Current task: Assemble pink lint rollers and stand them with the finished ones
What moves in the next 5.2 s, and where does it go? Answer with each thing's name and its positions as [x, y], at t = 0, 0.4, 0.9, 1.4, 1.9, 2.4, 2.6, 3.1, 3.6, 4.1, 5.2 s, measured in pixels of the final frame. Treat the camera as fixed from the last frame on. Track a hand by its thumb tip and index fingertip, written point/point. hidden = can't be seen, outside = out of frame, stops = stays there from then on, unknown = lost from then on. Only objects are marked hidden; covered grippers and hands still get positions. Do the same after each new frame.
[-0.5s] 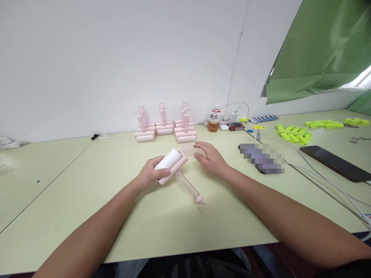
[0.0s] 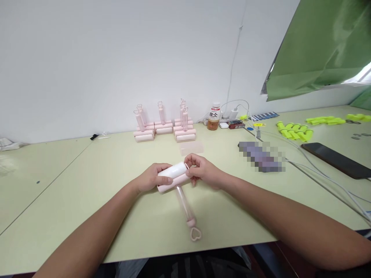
white adhesive roll: [173, 171] [175, 171] [175, 172] [170, 160] [171, 164] [174, 170] [174, 170] [176, 168] [165, 154] stops
pink roller frame: [176, 182] [178, 181] [177, 179] [177, 177] [185, 170] hidden hidden hidden hidden hidden hidden
clear handle tube: [184, 204] [173, 204] [175, 202] [176, 197] [183, 186] stops
pink heart-shaped handle cap: [195, 231] [174, 233] [176, 230] [178, 225] [184, 209] stops
round pink end cap: hidden hidden hidden [178, 156] [180, 161] [185, 170] [186, 170] [189, 166] [182, 182] stops
left hand: [174, 180]/[176, 175] [179, 173]/[178, 166] [180, 171]/[171, 176] [174, 158]/[169, 165] [175, 167]/[171, 161] [179, 177]/[175, 167] [180, 178]/[175, 167] [181, 176]/[176, 164] [160, 149]/[174, 157] [163, 152]/[180, 158] [165, 153]/[174, 154]
right hand: [186, 174]/[187, 165] [183, 175]/[188, 169] [182, 172]/[187, 167] [183, 169]/[188, 165] [191, 157]/[192, 157] [185, 171]/[181, 166] [185, 172]/[181, 168] [188, 167]/[183, 161] [179, 169]/[174, 172] [178, 168]/[175, 172] [176, 172]/[174, 173]

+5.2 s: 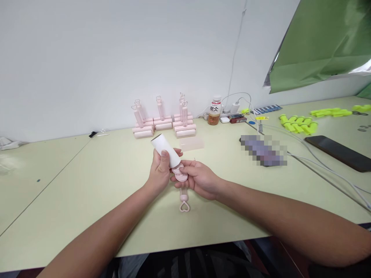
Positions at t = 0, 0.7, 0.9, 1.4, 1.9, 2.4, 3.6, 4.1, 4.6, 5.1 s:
white adhesive roll: [166, 151] [161, 150] [163, 150] [178, 156] [190, 152] [211, 137] stops
pink roller frame: hidden [184, 167] [184, 167] [184, 167] [184, 167] [185, 168] [177, 174] [178, 186] [171, 189] [169, 159]
clear handle tube: [183, 184] [183, 184] [183, 184] [183, 184] [183, 184] [185, 186] [188, 172] [193, 182] [194, 184] [186, 174]
round pink end cap: [181, 176] [194, 156] [192, 156] stops
round pink end cap: [178, 169] [196, 154] [198, 153] [198, 154] [199, 155] stops
left hand: [164, 149]/[174, 150] [162, 146]/[166, 150] [164, 147]/[167, 151] [183, 162]/[180, 153] [187, 165]/[186, 149] [181, 169]/[181, 170] [182, 172]/[179, 179] [184, 189]/[177, 189] [176, 194]/[178, 191] [174, 158]/[169, 158]
right hand: [176, 168]/[174, 169] [195, 156]/[195, 156] [197, 156]/[195, 153] [187, 158]/[185, 151] [191, 154]/[193, 148] [208, 138]/[211, 137] [191, 184]/[190, 181] [193, 194]/[191, 192] [199, 193]/[203, 189] [190, 179]/[193, 178]

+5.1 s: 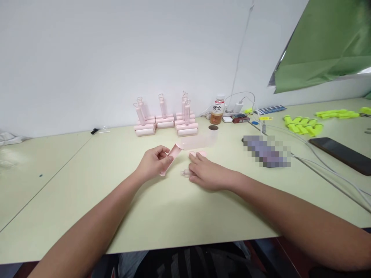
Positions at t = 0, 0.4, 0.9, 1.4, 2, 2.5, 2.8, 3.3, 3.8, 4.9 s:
pink roller frame: [170, 158] [186, 148] [199, 155] [201, 153] [196, 152] stops
clear handle tube: [187, 173] [187, 180] [185, 187] [188, 175] [188, 169] [186, 166] [183, 165] [181, 165] [167, 153] [190, 156]
pink heart-shaped handle cap: hidden hidden hidden hidden hidden hidden [189, 164] [189, 165] [216, 143] hidden
left hand: [175, 157]/[171, 157] [181, 150]/[179, 151] [193, 155]/[190, 157] [195, 155]/[191, 157] [188, 166]/[185, 166] [184, 168]/[184, 166] [188, 169]/[180, 166] [186, 164]/[178, 168] [175, 155]/[172, 153] [190, 169]/[181, 168]
right hand: [191, 178]/[194, 177] [191, 185]/[192, 180] [189, 191]/[191, 184] [191, 180]/[191, 176] [187, 172]/[185, 169] [184, 168]/[190, 173] [189, 156]/[196, 177] [192, 157]/[194, 173] [213, 144]/[225, 147] [191, 160]/[195, 161]

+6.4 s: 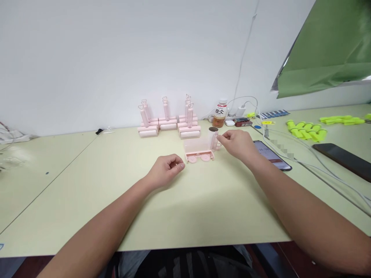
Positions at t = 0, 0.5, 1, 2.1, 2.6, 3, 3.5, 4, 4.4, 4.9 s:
white adhesive roll: hidden hidden hidden [208, 128] [200, 138] [169, 153] [191, 172] [194, 182] [193, 184] [185, 174]
pink roller frame: [190, 130] [190, 130] [188, 131] [222, 128] [210, 137] [181, 155] [203, 167] [204, 180] [204, 186] [207, 179]
clear handle with pink heart cap: [190, 116] [190, 116] [189, 118] [255, 134] [239, 138] [208, 161] [220, 189] hidden hidden hidden
translucent roller cover: [190, 134] [190, 134] [189, 136] [172, 139] [174, 146] [173, 147] [171, 150] stops
left hand: [183, 166]/[181, 169] [178, 141]/[178, 131] [181, 139]/[177, 132] [172, 147]/[171, 133] [171, 153]/[172, 140] [184, 155]/[177, 149] [202, 185]/[197, 162] [208, 191]/[202, 176] [203, 193]/[199, 181] [198, 181]/[191, 171]
right hand: [217, 136]/[221, 143] [204, 147]/[208, 155] [195, 159]/[202, 166] [230, 125]/[216, 123] [216, 132]/[207, 131] [193, 165]/[187, 149] [199, 178]/[198, 166] [201, 187]/[199, 182] [203, 189]/[203, 188] [203, 179]/[202, 180]

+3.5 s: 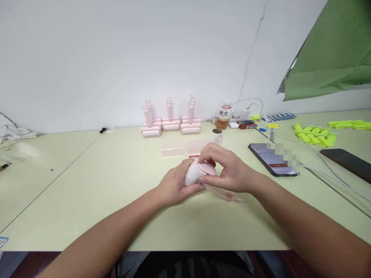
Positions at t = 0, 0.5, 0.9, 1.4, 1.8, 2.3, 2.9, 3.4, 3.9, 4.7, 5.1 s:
white adhesive roll: [194, 174] [199, 183] [197, 187] [187, 175] [181, 168] [167, 155] [183, 173] [182, 172] [173, 157] [155, 144] [153, 144]
pink roller frame: [206, 169] [207, 183] [206, 189] [209, 182] [204, 180] [190, 193] [195, 191] stops
clear handle with pink heart cap: [223, 193] hidden hidden hidden hidden [217, 178] hidden hidden [226, 178] stops
round pink end cap: hidden hidden hidden [187, 169] [178, 160] [163, 144] [194, 170] [198, 168] [188, 185] stops
left hand: [205, 188]/[200, 164] [210, 194]/[204, 178] [204, 196]/[201, 183] [200, 184]/[194, 173] [192, 174]/[185, 167] [174, 152]/[167, 150] [183, 183]/[195, 169] [180, 182]/[191, 168] [172, 150]/[179, 155] [161, 142]/[157, 141] [158, 145]/[151, 142]
right hand: [201, 180]/[201, 168] [204, 190]/[201, 184] [205, 192]/[205, 190] [206, 182]/[204, 183] [202, 190]/[195, 183] [191, 207]/[190, 200] [197, 172]/[191, 162] [199, 170]/[190, 165] [183, 173]/[179, 174] [185, 183]/[181, 171] [185, 174]/[182, 170]

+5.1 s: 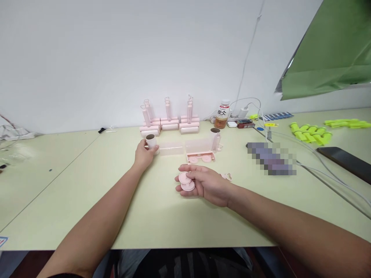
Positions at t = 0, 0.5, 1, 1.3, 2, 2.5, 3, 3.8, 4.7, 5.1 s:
pink roller frame: [193, 189] [193, 189] [193, 189] [193, 182] [185, 173] [181, 175] [177, 184] [156, 152] [177, 159] [178, 160]
clear handle with pink heart cap: [225, 176] [215, 177] [206, 179] [201, 179] [199, 173] [196, 176] [195, 182] [168, 198] [160, 193] [164, 184]
round pink end cap: [188, 185] [192, 178] hidden hidden hidden hidden hidden [167, 164] hidden hidden
round pink end cap: [184, 178] [191, 174] [180, 166] [176, 163] stops
left hand: [157, 145]/[150, 142] [190, 185]/[196, 185] [169, 161]/[167, 165] [176, 165]/[172, 169] [178, 161]/[177, 168] [188, 173]/[187, 175] [179, 181]/[178, 179] [161, 150]/[159, 152] [172, 159]/[168, 165] [171, 159]/[171, 163]
right hand: [184, 173]/[181, 169] [194, 154]/[182, 165] [194, 159]/[190, 162] [207, 179]/[206, 182] [197, 177]/[198, 175] [190, 184]/[200, 182] [187, 188]/[200, 186] [170, 206]/[175, 196] [157, 199]/[164, 189] [162, 189]/[167, 183]

